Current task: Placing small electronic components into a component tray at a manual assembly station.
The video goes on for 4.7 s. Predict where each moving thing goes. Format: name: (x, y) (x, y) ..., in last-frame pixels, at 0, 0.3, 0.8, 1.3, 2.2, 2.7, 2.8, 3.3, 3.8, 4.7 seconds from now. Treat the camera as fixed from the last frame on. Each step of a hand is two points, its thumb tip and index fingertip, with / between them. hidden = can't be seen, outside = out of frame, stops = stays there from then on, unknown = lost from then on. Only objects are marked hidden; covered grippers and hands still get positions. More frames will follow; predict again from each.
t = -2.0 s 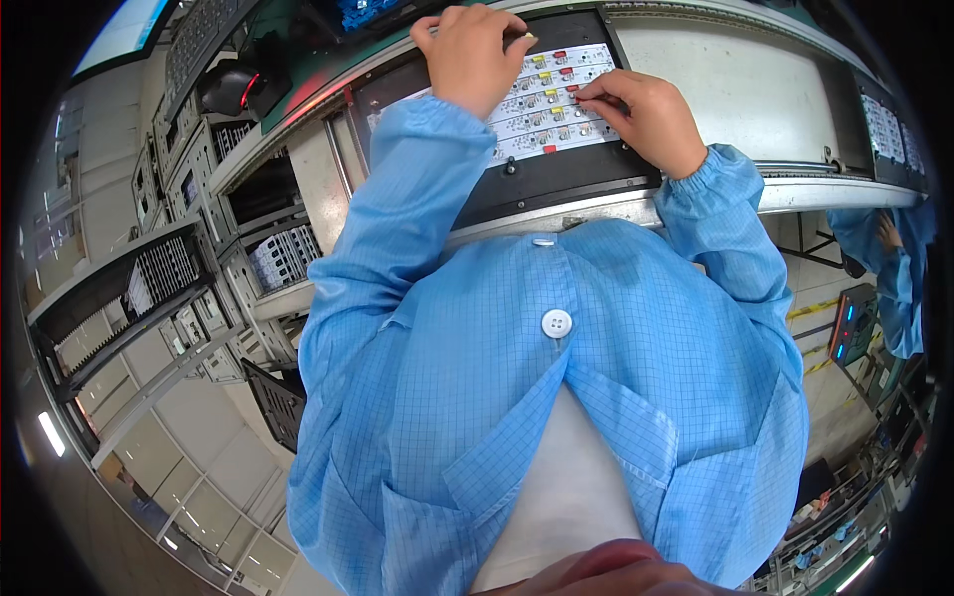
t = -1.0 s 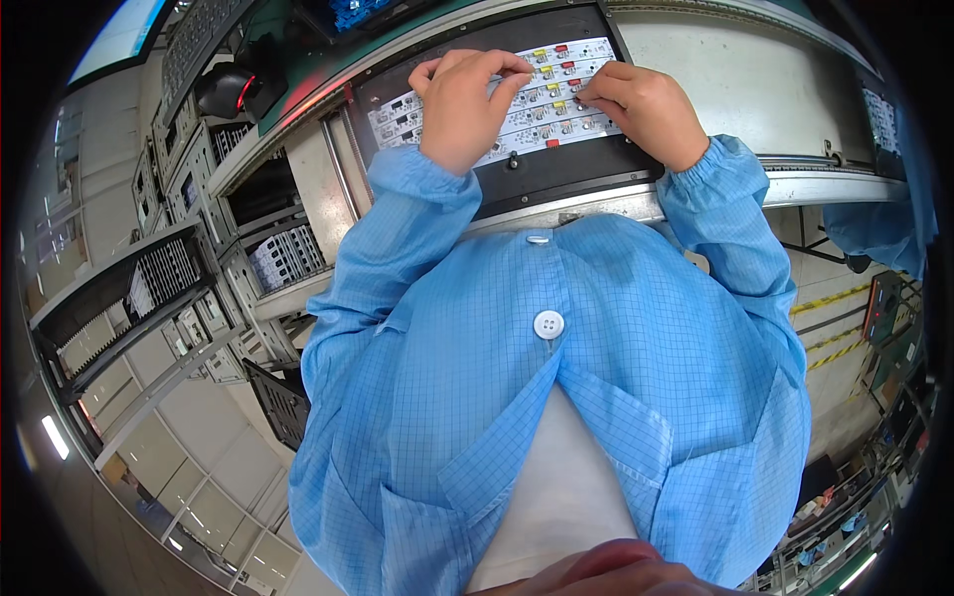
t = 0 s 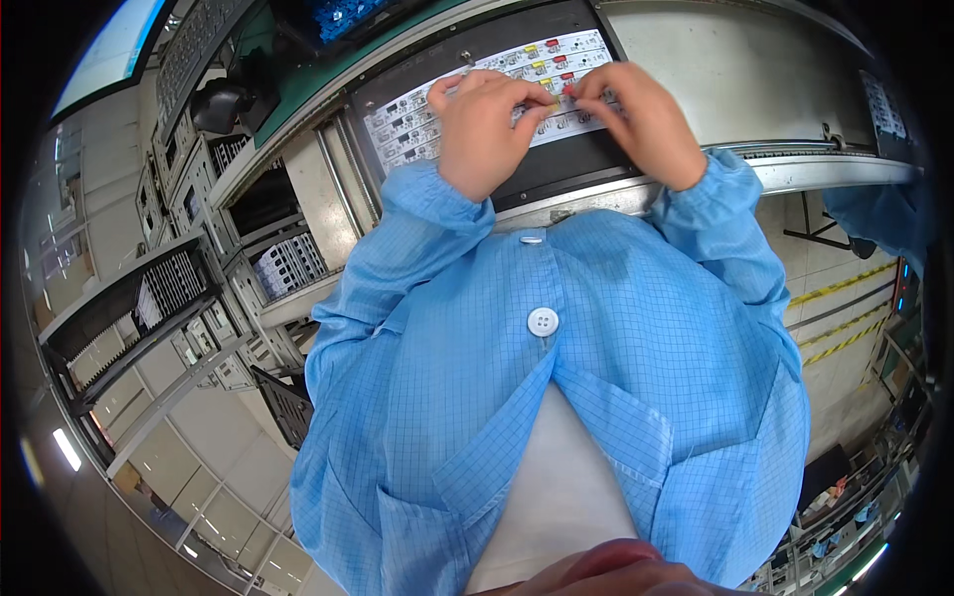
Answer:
small yellow component: (556, 104) (563, 108) (575, 116) (575, 116) (575, 116) (575, 116) (575, 116) hidden hidden hidden
small red component: hidden (599, 43) (608, 43) (611, 41) (591, 84) (594, 109) (598, 111) (586, 116) (574, 122) (574, 122)
left hand: (543, 110)/(544, 106) (550, 117)/(551, 114) (551, 141)/(562, 133) (548, 166)/(559, 158) (543, 172)/(557, 165) (543, 178)/(557, 170) (548, 179)/(561, 172) (560, 193)/(576, 182) (531, 232)/(542, 229) (480, 206)/(480, 196)
right hand: (583, 112)/(589, 98) (604, 88)/(607, 76) (614, 46)/(609, 33) (626, 46)/(620, 35) (610, 95)/(601, 79) (611, 112)/(606, 103) (616, 113)/(609, 106) (651, 38)/(632, 10) unknown

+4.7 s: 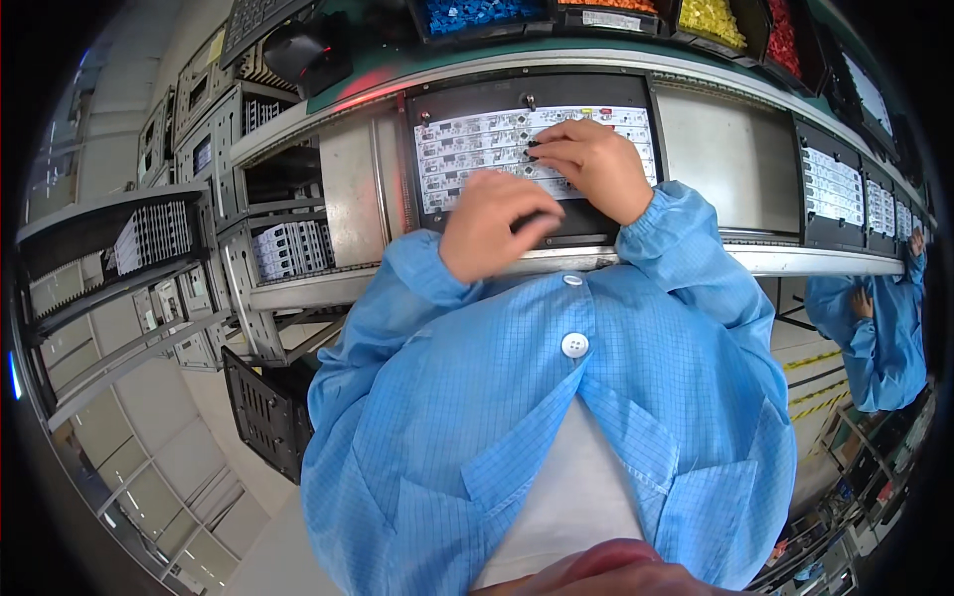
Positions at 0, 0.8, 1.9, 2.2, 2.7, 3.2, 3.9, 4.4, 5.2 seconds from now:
small black component: hidden (612, 99) (665, 69) (637, 97) (616, 109) (619, 113) (654, 117) stops
left hand: (547, 224)/(550, 215) (549, 125)/(551, 118) (576, 106)/(584, 105) (593, 152)/(594, 139) (593, 162)/(589, 148) (576, 131)/(572, 125) (585, 126)/(588, 121) (597, 134)/(604, 131) (586, 156)/(586, 147)
right hand: (546, 161)/(537, 149) (599, 113)/(602, 106) (649, 77)/(640, 64) (616, 103)/(612, 91) (601, 118)/(599, 108) (605, 123)/(601, 112) (626, 123)/(626, 108) (632, 114)/(628, 95) (627, 146)/(623, 134)

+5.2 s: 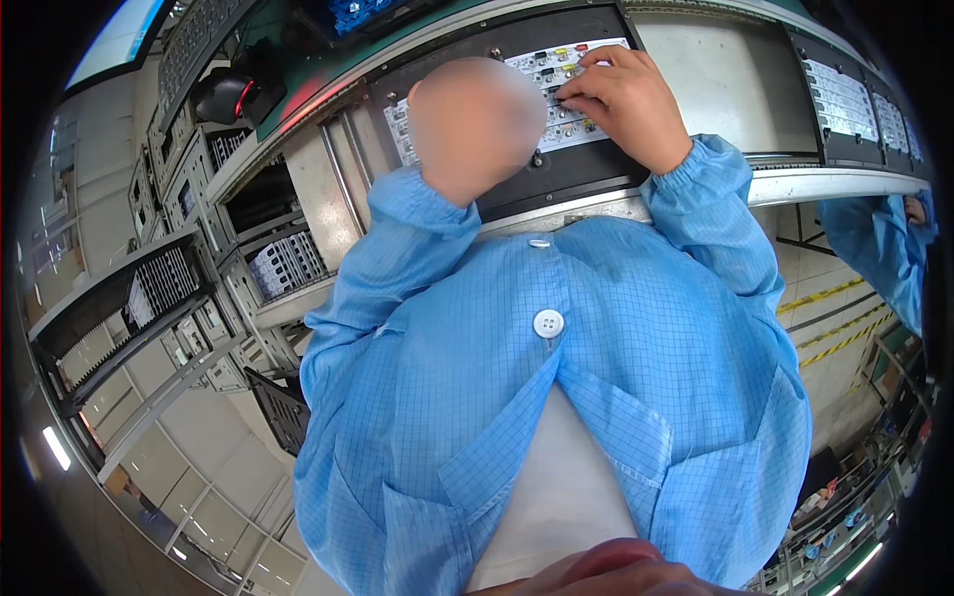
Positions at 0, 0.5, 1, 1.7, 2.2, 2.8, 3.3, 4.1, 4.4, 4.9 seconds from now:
left hand: (529, 123)/(526, 113) (525, 115)/(516, 100) (516, 103)/(519, 95) (570, 121)/(567, 119) (574, 119)/(572, 112) (582, 117)/(584, 112) (584, 117)/(584, 117) outside outside outside
right hand: (576, 101)/(569, 89) (579, 104)/(573, 93) (551, 95)/(551, 76) (593, 63)/(588, 42) (592, 63)/(589, 42) (592, 60)/(589, 40) (647, 24)/(646, 20) unknown

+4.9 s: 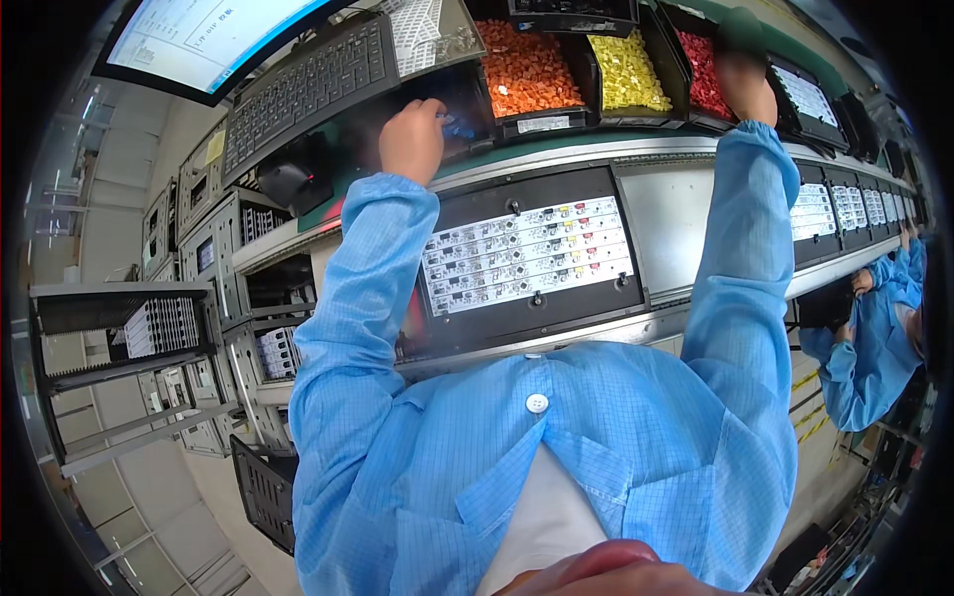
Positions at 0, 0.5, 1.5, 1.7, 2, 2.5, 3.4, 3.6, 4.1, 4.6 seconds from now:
small blue component: hidden hidden hidden hidden (481, 198) (485, 226) stops
small orange component: hidden hidden hidden hidden hidden (530, 204) (529, 195) (509, 208) stops
left hand: (440, 121)/(439, 111) (444, 118)/(444, 110) (464, 174)/(469, 163) (488, 215)/(492, 207) (479, 195)/(485, 183) (485, 214)/(489, 205) (485, 229)/(489, 225) (481, 228)/(484, 222) (487, 224)/(485, 214) (486, 220)/(488, 214)
right hand: (719, 64)/(724, 63) (682, 45)/(692, 44) (521, 168)/(520, 160) (527, 238)/(521, 231) (526, 218)/(519, 211) (540, 213)/(532, 204) (533, 210)/(528, 199) (518, 215)/(514, 206) stops

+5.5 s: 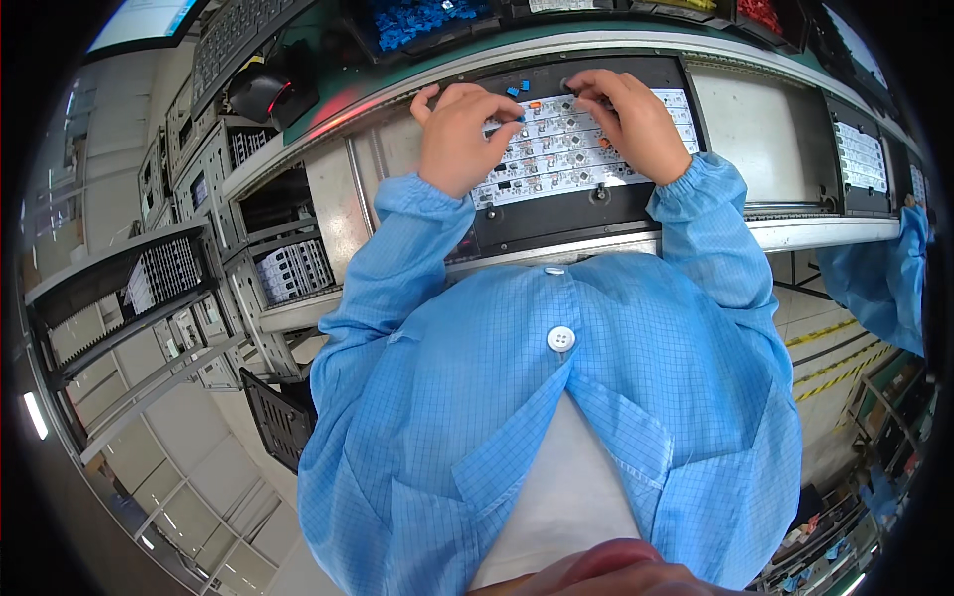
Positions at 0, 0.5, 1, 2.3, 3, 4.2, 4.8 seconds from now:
small blue component: (513, 91) (513, 91) (513, 91) (523, 94) (548, 118) hidden hidden
small blue component: (525, 85) (525, 85) (525, 85) (525, 85) (525, 85) hidden (635, 64)
small orange component: (605, 143) (605, 143) hidden hidden (624, 134) hidden hidden
left hand: (515, 126)/(518, 119) (539, 117)/(544, 113) (587, 104)/(596, 102) (523, 104)/(534, 96) (536, 127)/(540, 121) (627, 77)/(626, 66) (615, 73)/(619, 62)
right hand: (582, 107)/(578, 91) (604, 89)/(608, 90) (650, 76)/(638, 76) (576, 118)/(566, 108) (634, 131)/(631, 119) (667, 104)/(666, 94) (671, 107)/(672, 100)

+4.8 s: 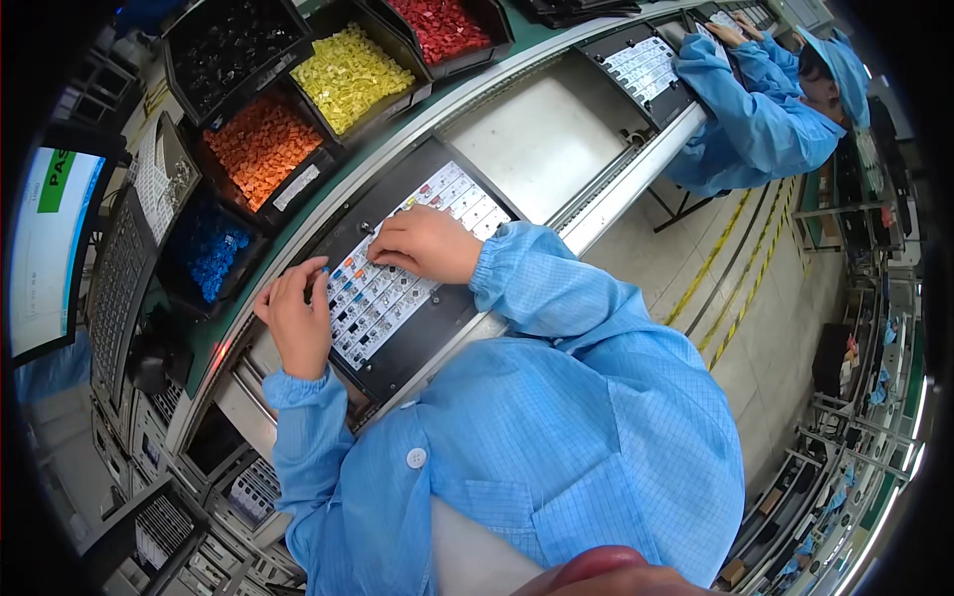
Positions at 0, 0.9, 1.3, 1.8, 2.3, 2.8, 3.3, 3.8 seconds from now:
black carrier tray with white circuit boards: (402, 268) (402, 268) (402, 268) (403, 281) (380, 303) stops
small blue component: (325, 268) (335, 320) (349, 306) (365, 303) (381, 298) hidden hidden hidden
left hand: (323, 279)/(321, 266) (333, 332)/(330, 320) (324, 349)/(321, 339) (337, 345)/(335, 336) (353, 333)/(350, 333) (359, 334)/(359, 329) (360, 339)/(363, 332) (177, 254)/(170, 245)
right hand: (380, 265)/(378, 258) (372, 290)/(369, 283) (365, 305)/(359, 298) (367, 305)/(361, 299) (368, 302)/(359, 299) (369, 295)/(361, 292) (372, 299)/(363, 296) (279, 276)/(268, 271)

